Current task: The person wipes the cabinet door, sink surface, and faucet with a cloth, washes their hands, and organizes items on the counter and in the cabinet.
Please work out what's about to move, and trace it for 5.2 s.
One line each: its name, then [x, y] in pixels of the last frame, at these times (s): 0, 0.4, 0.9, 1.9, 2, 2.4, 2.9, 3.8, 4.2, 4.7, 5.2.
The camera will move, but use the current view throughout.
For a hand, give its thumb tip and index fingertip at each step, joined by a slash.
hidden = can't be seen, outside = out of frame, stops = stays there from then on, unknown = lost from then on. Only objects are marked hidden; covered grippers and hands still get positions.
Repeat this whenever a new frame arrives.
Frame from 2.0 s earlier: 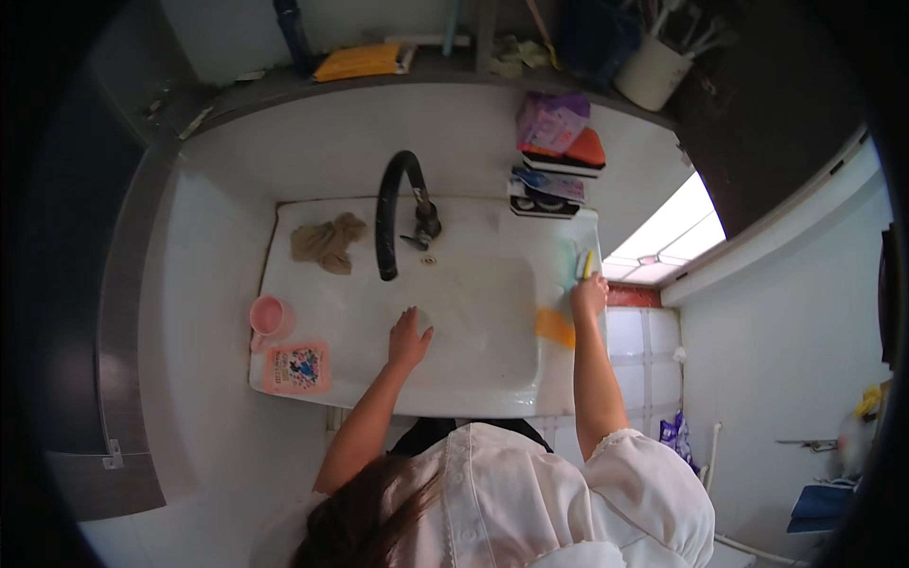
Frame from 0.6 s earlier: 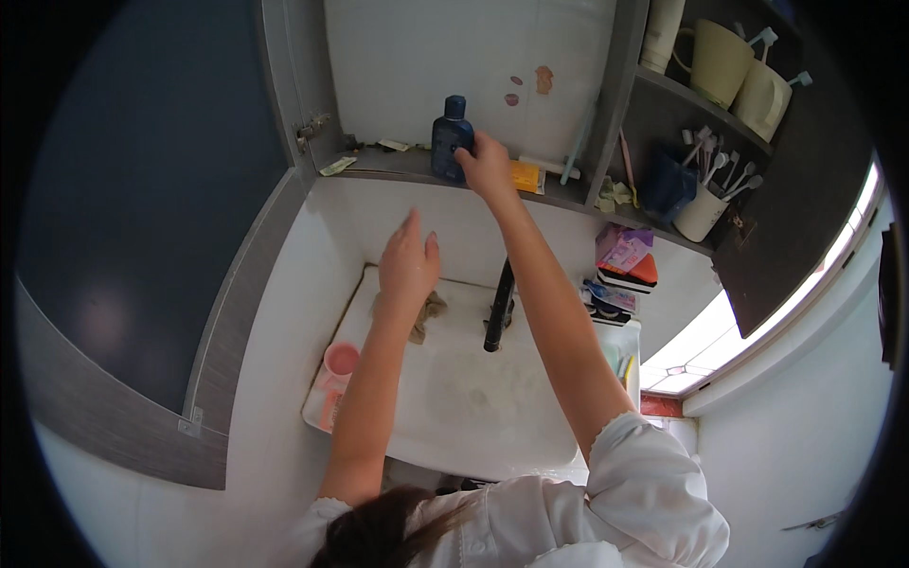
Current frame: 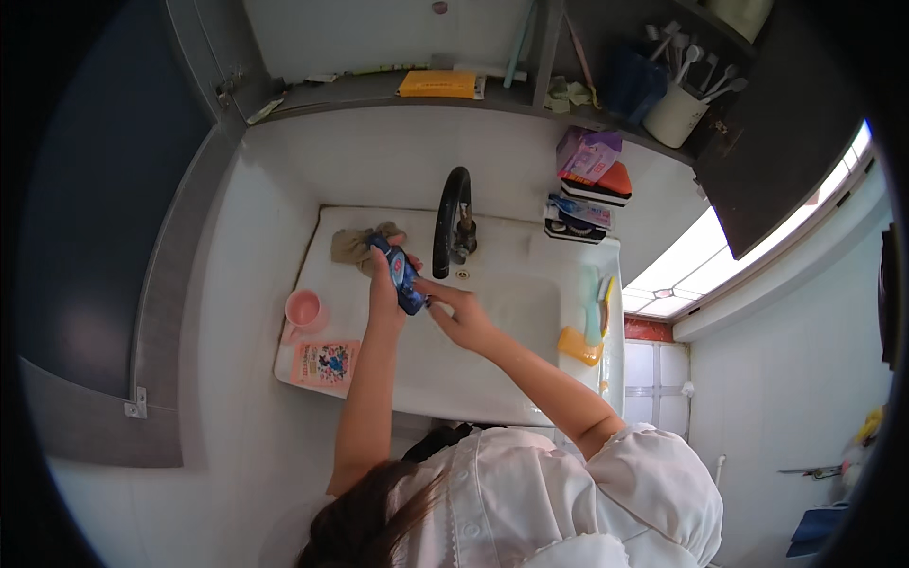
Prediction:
dark blue bottle: [401, 275] [413, 300] [444, 320] [439, 321] [439, 322] [440, 325] [441, 326] [427, 323] [450, 329] [434, 335] [467, 338]
left hand: [369, 249]/[398, 237] [382, 274]/[417, 270] [449, 311]/[452, 293] [447, 321]/[441, 321] [447, 321]/[441, 319] [447, 324]/[441, 333] [446, 325]/[431, 305] [444, 329]/[447, 321] [453, 326]/[447, 330] [434, 332]/[428, 340] [464, 338]/[457, 327]
right hand: [433, 304]/[424, 280] [457, 265]/[461, 242] [452, 254]/[450, 253] [430, 310]/[422, 296] [431, 306]/[424, 294] [439, 303]/[435, 289] [446, 311]/[439, 286] [420, 323]/[425, 314] [447, 263]/[442, 268] [449, 250]/[437, 254] [480, 334]/[471, 314]

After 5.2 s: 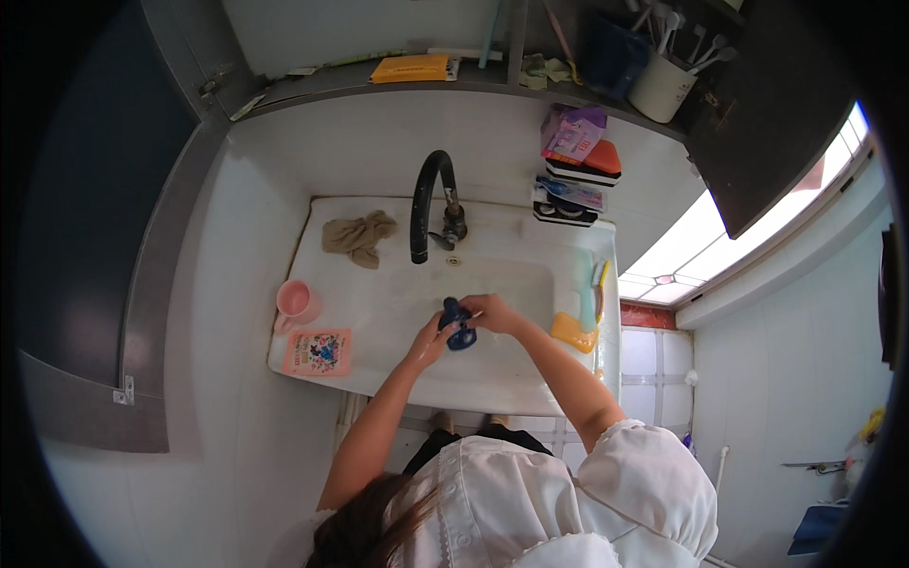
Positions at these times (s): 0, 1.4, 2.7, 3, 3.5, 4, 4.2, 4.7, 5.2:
dark blue bottle: [457, 325] [486, 229] stops
yellow packet: [415, 70] [415, 70] [374, 150] [366, 159] [328, 224] [328, 274] [325, 281] [330, 285] [323, 279]
light blue toothbrush: [490, 34] [488, 13] [447, 39] [412, 21] [347, 200] [348, 245] [345, 246] [334, 253] [335, 256]
white tube with dark print: [466, 53] [466, 53] [466, 53] [441, 10] [342, 221] [344, 266] [342, 277] [335, 272] [326, 265]
left hand: [453, 326]/[446, 315] [411, 111]/[400, 81] [360, 166]/[356, 147] [359, 179]/[353, 162] [330, 237]/[327, 230] [347, 276]/[346, 279] [343, 282]/[341, 282] [358, 294]/[328, 292] [367, 298]/[339, 281]
right hand: [469, 321]/[460, 301] [473, 69]/[491, 40] [472, 56]/[469, 49] [464, 38]/[463, 25] [355, 233]/[354, 224] [357, 270]/[356, 266] [350, 274]/[350, 271] [347, 272]/[349, 261] [360, 276]/[361, 253]

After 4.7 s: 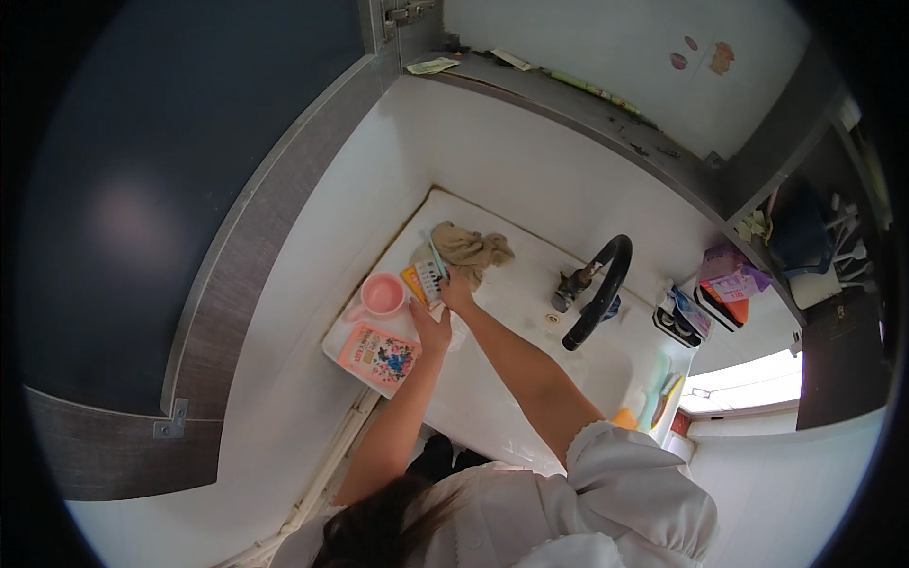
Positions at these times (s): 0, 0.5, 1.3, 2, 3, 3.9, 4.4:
left hand: [444, 307]/[411, 292] [456, 320]/[434, 291] [556, 274]/[559, 240] [497, 360]/[498, 356] [493, 370]/[489, 358] [512, 228]/[508, 199] [470, 270]/[464, 240]
right hand: [439, 279]/[444, 266] [456, 292]/[465, 269] [581, 315]/[581, 283] [543, 382]/[549, 379] [516, 378]/[527, 372] [616, 263]/[613, 247] [584, 282]/[587, 264]

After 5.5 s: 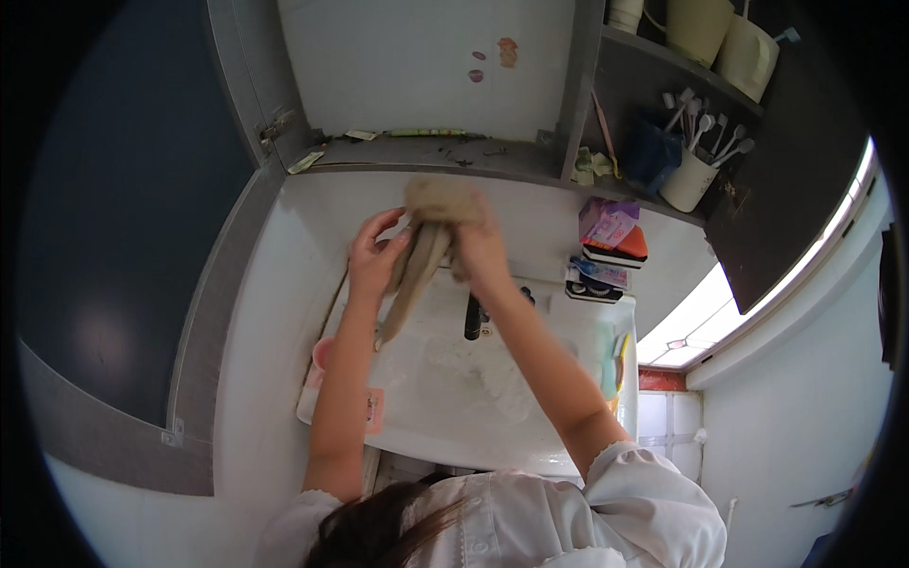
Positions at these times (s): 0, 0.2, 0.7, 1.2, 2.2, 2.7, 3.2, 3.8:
brown cloth: [432, 234] [509, 188] [546, 156] [515, 157] [514, 164] [485, 153] [469, 153] [471, 153]
left hand: [404, 234]/[403, 216] [438, 223]/[438, 206] [495, 146]/[496, 140] [444, 133]/[442, 129] [440, 135]/[438, 131] [417, 135]/[421, 127] [398, 169]/[399, 160] [399, 171]/[402, 161]
right hand: [453, 219]/[456, 191] [529, 180]/[537, 155] [521, 172]/[571, 155] [461, 152]/[476, 129] [467, 159]/[467, 149] [465, 159]/[455, 146] stops

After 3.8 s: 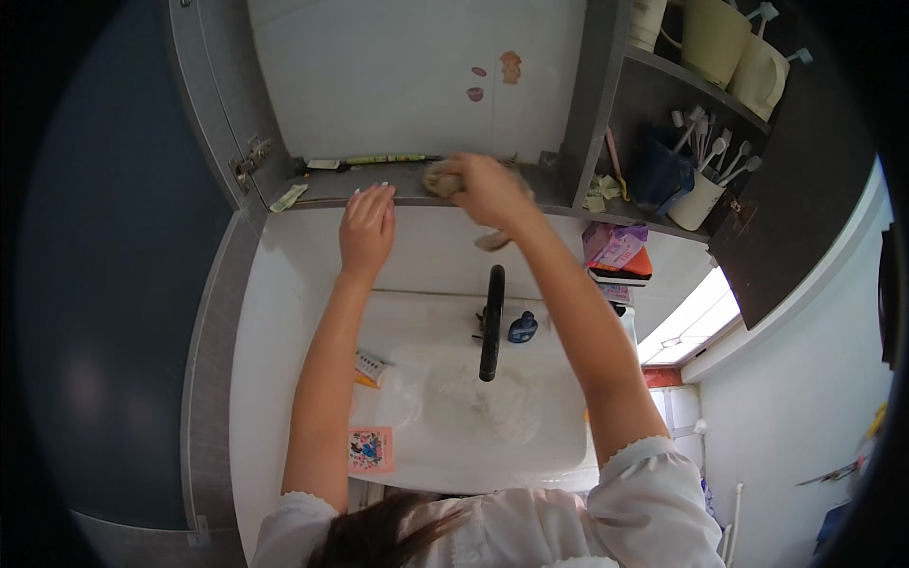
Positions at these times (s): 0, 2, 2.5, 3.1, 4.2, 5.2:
brown cloth: [469, 182] [470, 194] [377, 179] [382, 174] [509, 183] [506, 419]
small pale green sachet: [288, 197] [288, 197] [288, 197] [292, 182] [315, 176] [315, 176]
left hand: [389, 204]/[391, 193] [370, 216]/[366, 197] [304, 210]/[289, 190] [303, 212]/[291, 182] [410, 278]/[413, 257] [473, 422]/[467, 414]
right hand: [459, 192]/[448, 176] [457, 190]/[450, 167] [339, 189]/[330, 178] [337, 194]/[329, 179] [514, 190]/[511, 165] [501, 404]/[510, 404]

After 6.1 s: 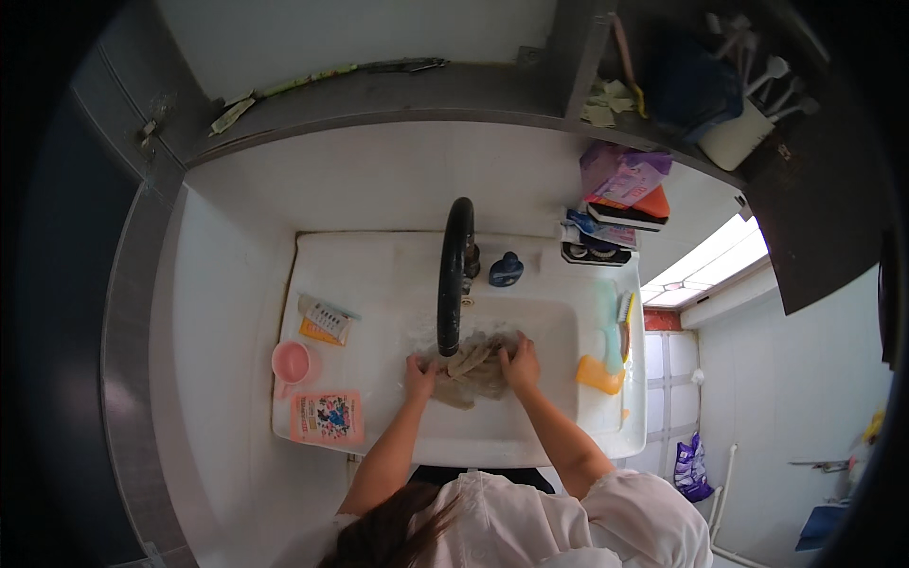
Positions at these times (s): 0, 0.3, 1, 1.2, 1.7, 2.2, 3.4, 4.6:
brown cloth: [472, 371] [466, 375] [471, 366] [473, 363] [462, 384] stops
left hand: [435, 364]/[427, 359] [456, 373]/[450, 357] [443, 361]/[445, 359] [434, 364]/[437, 362] [438, 361]/[446, 367] [433, 365]/[440, 370] [441, 363]/[442, 371] [443, 365]/[439, 372]
right hand: [505, 351]/[517, 337] [474, 372]/[475, 354] [504, 343]/[504, 338] [521, 335]/[509, 334] [449, 371]/[454, 369] [463, 363]/[467, 363] [455, 369]/[459, 360] [468, 347]/[471, 346]

